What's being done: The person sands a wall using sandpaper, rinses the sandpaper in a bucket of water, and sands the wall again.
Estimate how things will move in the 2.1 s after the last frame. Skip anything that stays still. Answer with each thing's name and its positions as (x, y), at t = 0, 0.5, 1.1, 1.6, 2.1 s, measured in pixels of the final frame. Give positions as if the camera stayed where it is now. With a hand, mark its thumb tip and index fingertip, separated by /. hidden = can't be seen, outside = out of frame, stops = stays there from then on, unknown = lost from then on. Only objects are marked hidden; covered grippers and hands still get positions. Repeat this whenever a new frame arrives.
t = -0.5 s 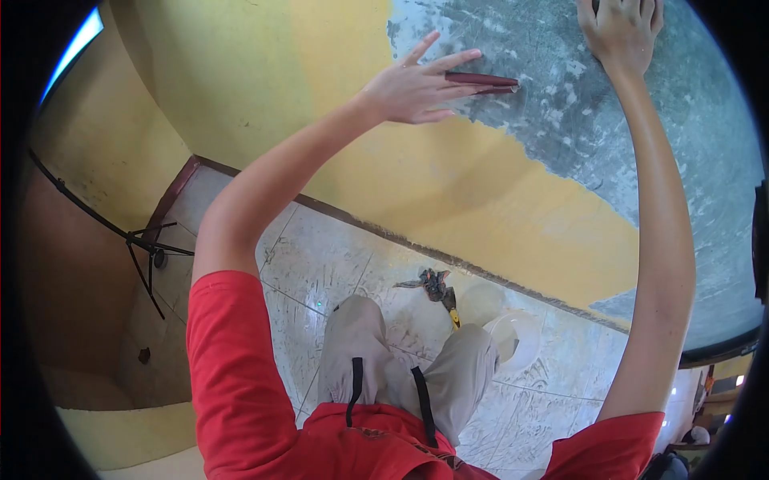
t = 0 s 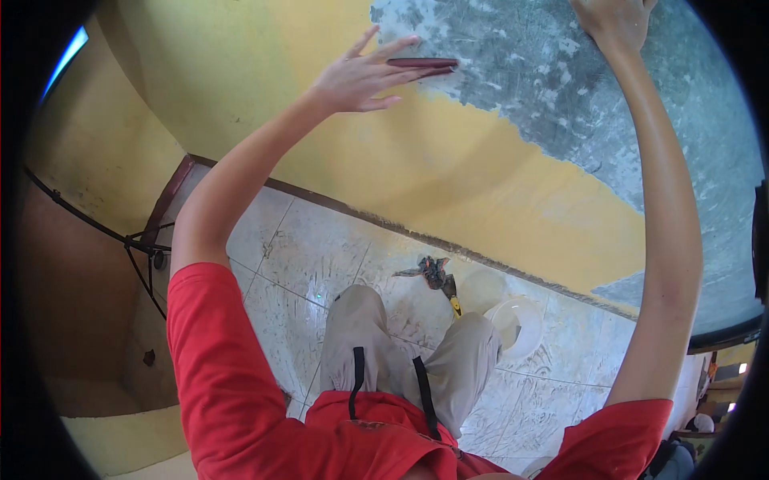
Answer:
folded dark red sandpaper: (424, 66) (445, 93) (382, 23) (376, 38) outside
left hand: (399, 97)/(421, 69) (418, 125)/(448, 101) (430, 62)/(387, 22) (414, 81)/(381, 41) (415, 36)/outside

